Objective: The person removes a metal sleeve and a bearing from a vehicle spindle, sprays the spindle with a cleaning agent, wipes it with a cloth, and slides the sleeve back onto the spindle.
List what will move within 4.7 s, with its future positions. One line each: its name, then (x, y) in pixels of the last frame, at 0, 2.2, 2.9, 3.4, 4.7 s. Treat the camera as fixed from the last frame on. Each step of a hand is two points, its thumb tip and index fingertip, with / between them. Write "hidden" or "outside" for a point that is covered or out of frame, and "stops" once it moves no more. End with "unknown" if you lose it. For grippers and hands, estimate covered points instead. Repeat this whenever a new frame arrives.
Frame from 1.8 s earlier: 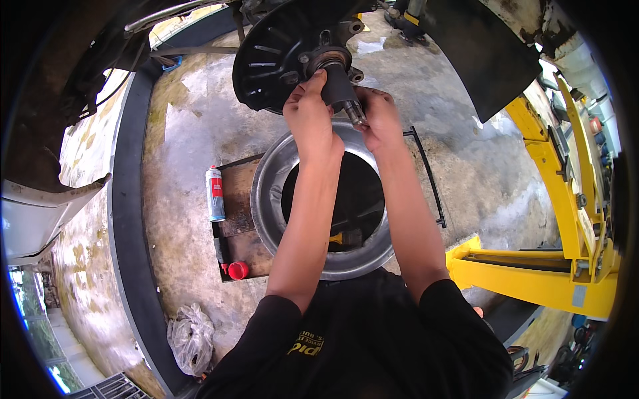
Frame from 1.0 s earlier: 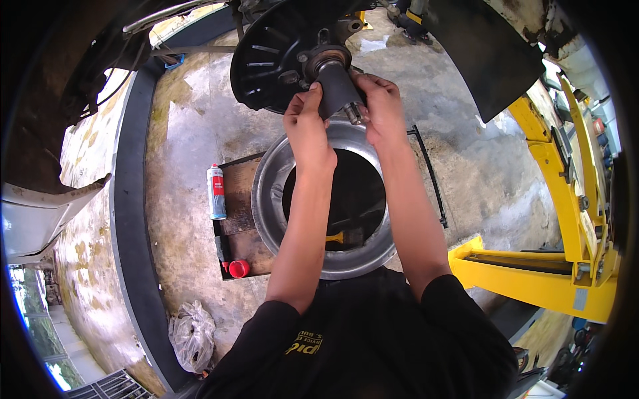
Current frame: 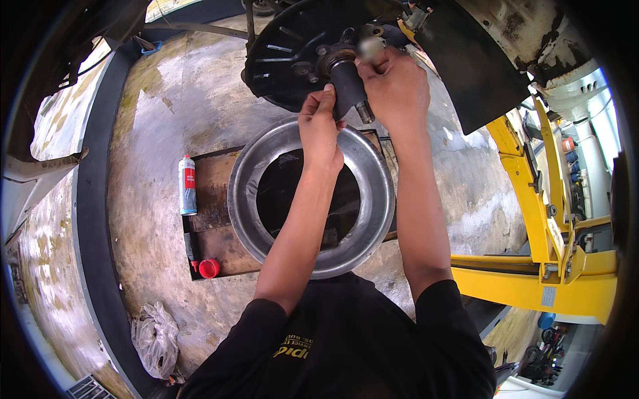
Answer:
dark gray sandpaper sheet: (346, 86) (333, 68) (359, 97) (361, 95) (360, 101)
left hand: (329, 87)/(333, 98) (324, 91)/(334, 94) (340, 82)/(345, 97) (338, 85)/(344, 95) (344, 85)/(353, 99)
right hand: (367, 58)/(376, 68) (328, 92)/(340, 87) (342, 72)/(346, 83) (348, 79)/(359, 90) (343, 78)/(352, 84)

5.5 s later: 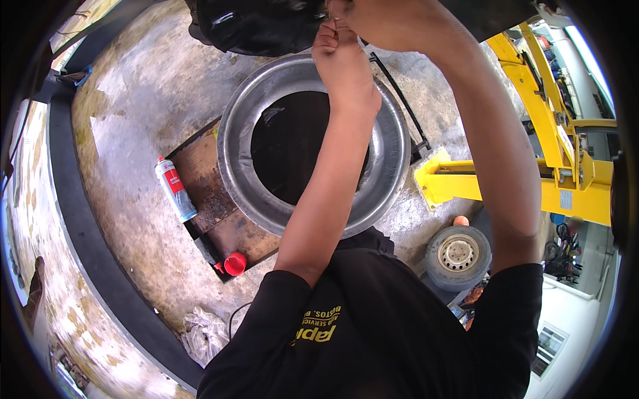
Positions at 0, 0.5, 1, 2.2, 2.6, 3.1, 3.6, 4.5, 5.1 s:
dark gray sandpaper sheet: hidden hidden hidden hidden hidden (347, 30) (353, 17) (366, 24) (373, 16)
left hand: (340, 10)/(354, 21) (350, 11)/(364, 22) (359, 17)/(359, 22) (353, 13)/(362, 25) (345, 15)/(351, 23) (334, 14)/(337, 12) (335, 6)/(340, 15) (342, 12)/(351, 23) (339, 6)/(352, 20)
right hand: (346, 10)/(351, 7) (348, 8)/outside (347, 9)/outside (342, 7)/(355, 10) (340, 4)/outside (337, 12)/(337, 5) (333, 1)/(333, 3) outside/(348, 2) outside/(351, 16)

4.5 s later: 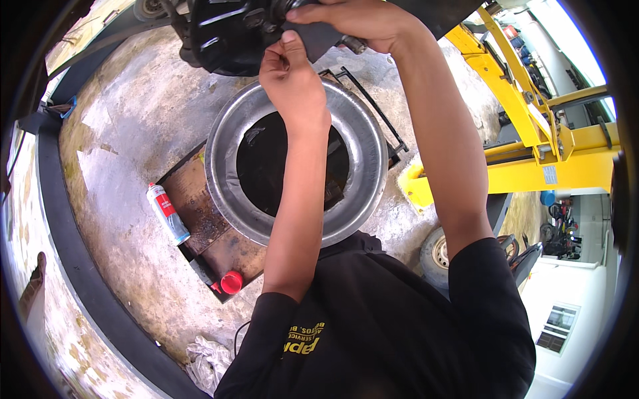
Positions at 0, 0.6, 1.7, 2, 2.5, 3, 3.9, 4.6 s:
right hand: (300, 8)/(300, 23) (293, 14)/(304, 34) (293, 17)/(305, 25) (299, 24)/(316, 14) (295, 29)/(313, 23) (294, 23)/(309, 23) (295, 13)/(300, 24) (296, 20)/(300, 25)

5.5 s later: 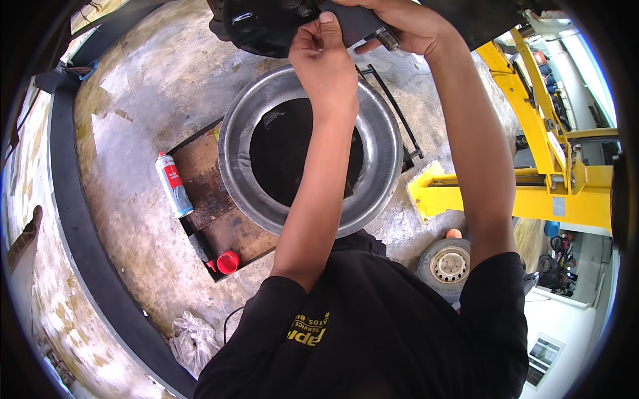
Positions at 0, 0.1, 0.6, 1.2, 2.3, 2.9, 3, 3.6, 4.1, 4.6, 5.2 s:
dark gray sandpaper sheet: (357, 24) (367, 23) (367, 24) (441, 151) (383, 135) (403, 147) (403, 147) (403, 147) (403, 147) hidden hidden
large tapered roller bearing: hidden hidden hidden hidden hidden (550, 126) (550, 126) (550, 126) (551, 119) (524, 96) (377, 70)
left hand: (332, 16)/(344, 26) (338, 11)/(352, 25) (330, 17)/(340, 29) (347, 123)/(348, 122) (398, 132)/(390, 129) (419, 110)/(416, 107) (434, 106)/(430, 102) (546, 131)/(549, 114) (548, 124)/(547, 114) (528, 107)/(522, 98) (373, 86)/(345, 75)
right hand: (335, 17)/(347, 23) (337, 8)/(344, 20) (334, 1)/(336, 17) (439, 143)/(441, 144) (385, 133)/(390, 125) (547, 129)/(552, 126) (556, 131)/(561, 127) (553, 129)/(556, 125) (548, 132)/(552, 129) (519, 101)/(521, 89) (391, 74)/(383, 62)

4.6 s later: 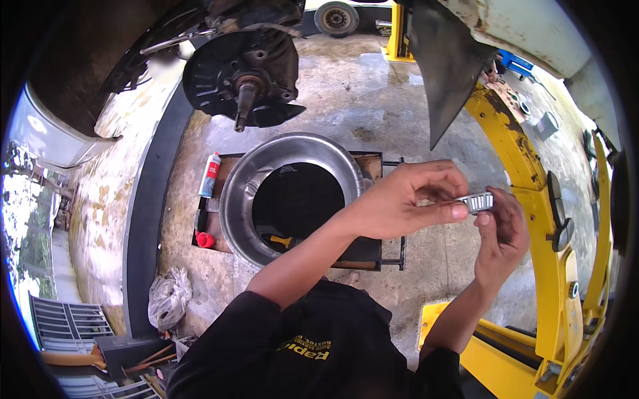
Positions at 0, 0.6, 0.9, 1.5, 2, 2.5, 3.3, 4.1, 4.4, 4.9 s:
large tapered roller bearing: (476, 202) (243, 144) (248, 126) (253, 96) (254, 94) (254, 94) (255, 93) (255, 94) (258, 94) (250, 95)
left hand: (462, 216)/(464, 202) (231, 153)/(233, 145) (236, 135)/(237, 127) (242, 106)/(244, 100) (245, 104)/(245, 99) (245, 103)/(244, 99) (245, 101)/(244, 95) (246, 104)/(247, 99) (247, 103)/(247, 97) (235, 103)/(252, 101)
right hand: (480, 214)/(493, 194) (256, 148)/(263, 139) (262, 131)/(268, 123) (270, 103)/(275, 97) (270, 101)/(275, 94) (269, 101)/(272, 92) (271, 103)/(272, 97) (272, 101)/(272, 93) (273, 103)/(274, 93) (253, 95)/(273, 100)

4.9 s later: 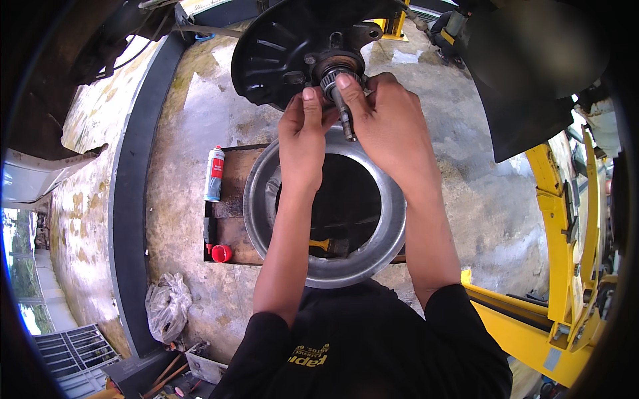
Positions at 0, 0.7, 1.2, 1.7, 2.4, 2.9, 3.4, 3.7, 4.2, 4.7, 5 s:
large tapered roller bearing: (337, 82) (347, 79) (351, 78) (340, 72) (343, 75) (339, 76) (340, 77) (341, 74) (338, 104) (342, 77) (338, 83)
left hand: (310, 89)/(326, 88) (326, 89)/(343, 85) (318, 90)/(336, 85) (335, 77)/(350, 83) (325, 80)/(326, 83) (322, 83)/(320, 75) (325, 85)/(322, 77) (325, 85)/(323, 77) (324, 103)/(323, 95) (332, 85)/(328, 76) (311, 95)/(307, 85)
right hand: (349, 84)/(366, 93) (328, 88)/(371, 101) (329, 74)/(370, 86) (355, 73)/(351, 83) (360, 81)/(356, 76) (357, 82)/(355, 77) (358, 83)/(359, 76) (358, 80)/(358, 75) (360, 104)/(362, 95) (351, 112)/(367, 84) (330, 108)/(354, 86)

